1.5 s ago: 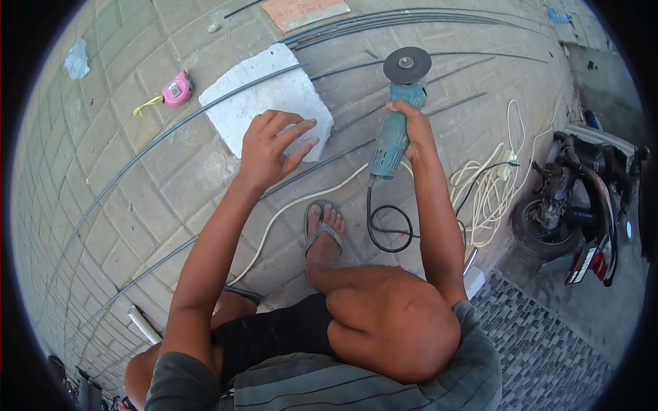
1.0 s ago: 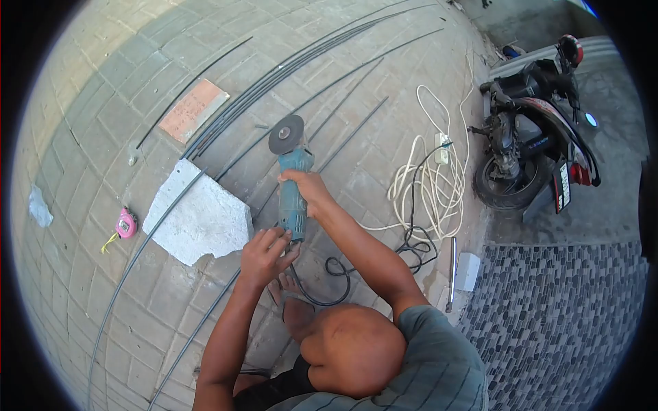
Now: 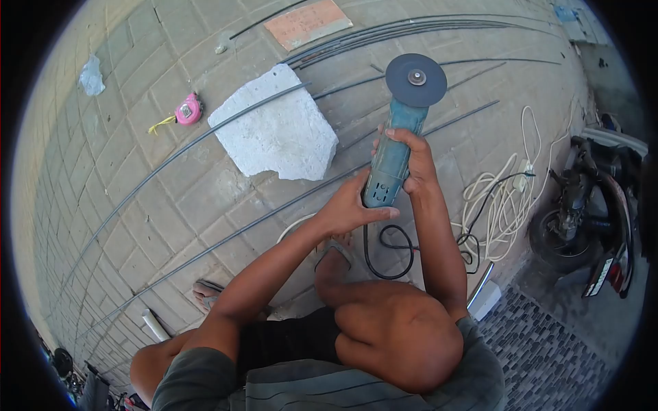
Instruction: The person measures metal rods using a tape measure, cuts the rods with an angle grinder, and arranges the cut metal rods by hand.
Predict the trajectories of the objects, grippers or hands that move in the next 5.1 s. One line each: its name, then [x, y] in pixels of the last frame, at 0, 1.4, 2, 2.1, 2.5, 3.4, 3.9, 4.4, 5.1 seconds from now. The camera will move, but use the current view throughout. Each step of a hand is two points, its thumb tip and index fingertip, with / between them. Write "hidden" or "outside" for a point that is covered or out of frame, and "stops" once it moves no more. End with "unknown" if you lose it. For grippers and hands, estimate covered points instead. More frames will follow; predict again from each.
teal angle grinder: [400, 134] [457, 173] [475, 194] [469, 190] [477, 193] [492, 202] [477, 193] [481, 186] [497, 203]
long steel rod: [185, 148] [160, 159] [161, 148] [161, 148] [117, 200] [368, 57] [179, 140] [225, 87] [426, 49]
left hand: [393, 210]/[384, 173] [154, 171]/[147, 173] [239, 39]/[233, 27] [160, 115]/[157, 109] [124, 198]/[119, 198] [365, 42]/[361, 12] [143, 182]/[140, 181] [199, 106]/[186, 121] [424, 50]/[403, 51]
right hand: [392, 131]/[384, 129] [449, 176]/[447, 161] [470, 191]/[473, 173] [466, 188]/[468, 169] [434, 162]/[435, 145] [484, 201]/[490, 183] [470, 193]/[475, 174] [472, 187]/[473, 170] [489, 203]/[491, 189]

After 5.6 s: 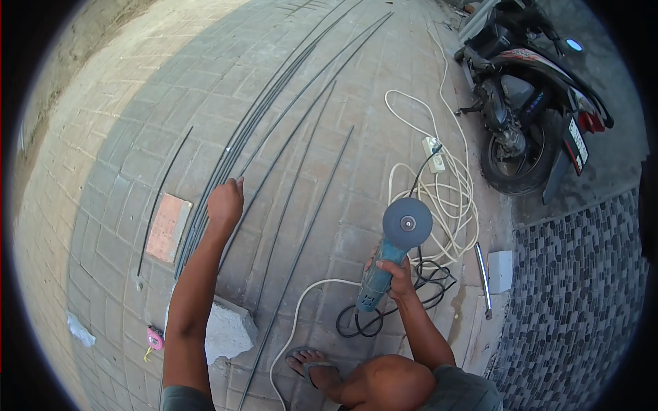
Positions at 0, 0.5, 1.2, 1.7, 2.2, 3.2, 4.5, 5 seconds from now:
teal angle grinder: [391, 254] [393, 252] [395, 257] [396, 259] [351, 267] [232, 295] stops
long steel rod: [243, 175] [252, 179] [246, 171] [253, 180] [185, 323] [176, 356] stops
left hand: [243, 180]/[233, 191] [254, 180]/[245, 190] [246, 174]/[239, 186] [255, 182]/[248, 192] [186, 250]/[184, 246] [186, 336]/[180, 332] stops
right hand: [380, 265]/[378, 247] [381, 262]/[381, 244] [385, 267]/[382, 251] [387, 267]/[385, 250] [342, 276]/[342, 255] [232, 312]/[232, 291] stops

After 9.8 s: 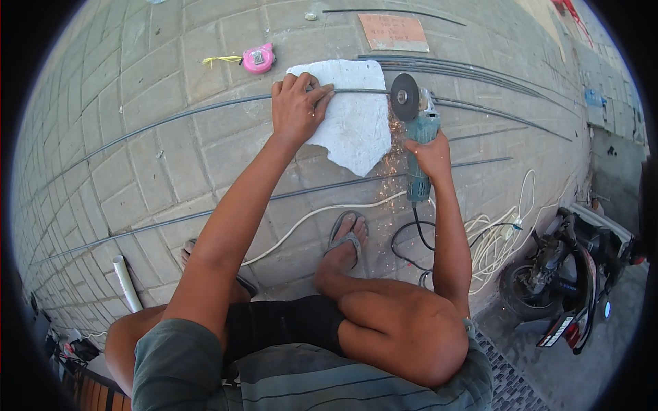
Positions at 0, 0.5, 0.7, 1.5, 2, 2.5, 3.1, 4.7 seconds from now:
teal angle grinder: [419, 129] [419, 130] [419, 130] [418, 130] [418, 129] [419, 128] [418, 129] [495, 208]
long steel rod: [281, 95] [281, 95] [281, 95] [281, 95] [281, 95] [281, 95] [281, 97] [499, 109]
left hand: [329, 97]/[331, 88] [329, 96]/[331, 88] [330, 97]/[331, 88] [330, 95]/[330, 88] [330, 95]/[330, 88] [330, 96]/[330, 87] [329, 98]/[331, 89] [490, 108]/[484, 100]
right hand: [407, 141]/[418, 130] [406, 143]/[417, 132] [405, 142]/[416, 131] [405, 142]/[416, 131] [405, 141]/[416, 130] [404, 139]/[415, 128] [405, 141]/[415, 131] [490, 203]/[492, 202]

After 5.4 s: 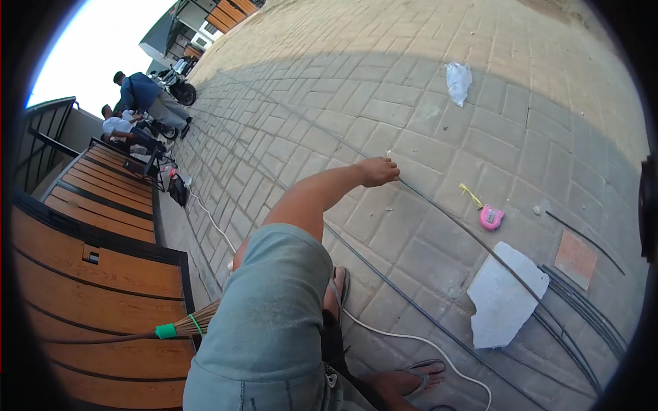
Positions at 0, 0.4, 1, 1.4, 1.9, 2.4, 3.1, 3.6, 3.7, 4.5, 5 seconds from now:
long steel rod: [508, 263] [440, 204] [547, 296] [465, 219] [476, 223] [528, 275] [597, 357] [581, 364] [581, 364] [583, 367] [536, 307]

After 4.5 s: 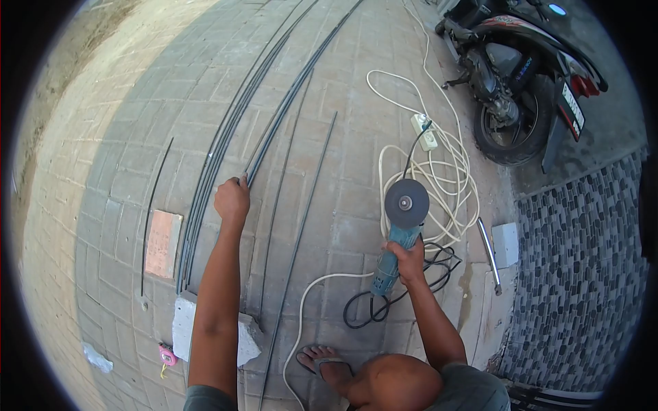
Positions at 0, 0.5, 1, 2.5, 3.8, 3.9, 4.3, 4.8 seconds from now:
teal angle grinder: [399, 236] [353, 243] [249, 296] [236, 303] stops
long steel rod: [245, 177] [192, 330] [188, 371] [189, 374] stops
left hand: [245, 176]/[238, 186] [181, 277]/[173, 268] [194, 365]/[189, 362] stops
right hand: [387, 243]/[393, 235] [341, 255]/[342, 242] [249, 311]/[247, 293] [240, 320]/[236, 298] stops

